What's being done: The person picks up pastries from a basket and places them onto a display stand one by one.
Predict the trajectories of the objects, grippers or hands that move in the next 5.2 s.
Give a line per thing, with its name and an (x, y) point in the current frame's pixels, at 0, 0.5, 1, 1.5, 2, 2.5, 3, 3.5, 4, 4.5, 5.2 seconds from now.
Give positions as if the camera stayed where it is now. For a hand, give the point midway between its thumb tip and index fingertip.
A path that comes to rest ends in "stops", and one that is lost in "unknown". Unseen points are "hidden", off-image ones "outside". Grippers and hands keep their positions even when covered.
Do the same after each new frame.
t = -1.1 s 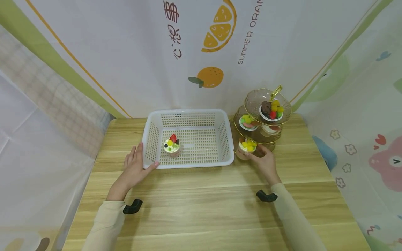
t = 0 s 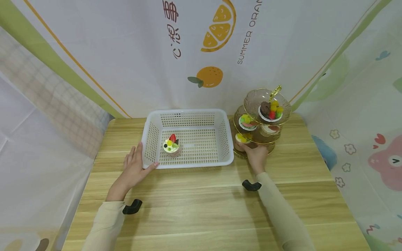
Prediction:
right hand: (242, 141) (240, 142) (241, 143) (241, 144) (245, 151) (217, 140) (181, 136) (172, 143) stops

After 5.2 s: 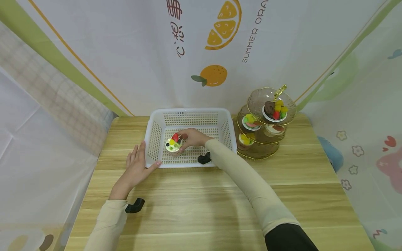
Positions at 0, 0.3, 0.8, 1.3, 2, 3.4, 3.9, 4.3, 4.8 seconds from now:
cupcake with strawberry and white cream: (174, 145) (175, 143) (178, 138) (181, 129) (221, 138) (274, 152) (273, 148) (273, 147) (270, 145)
right hand: (173, 144) (173, 142) (176, 137) (180, 129) (222, 138) (276, 153) (275, 148) (274, 146) (271, 144)

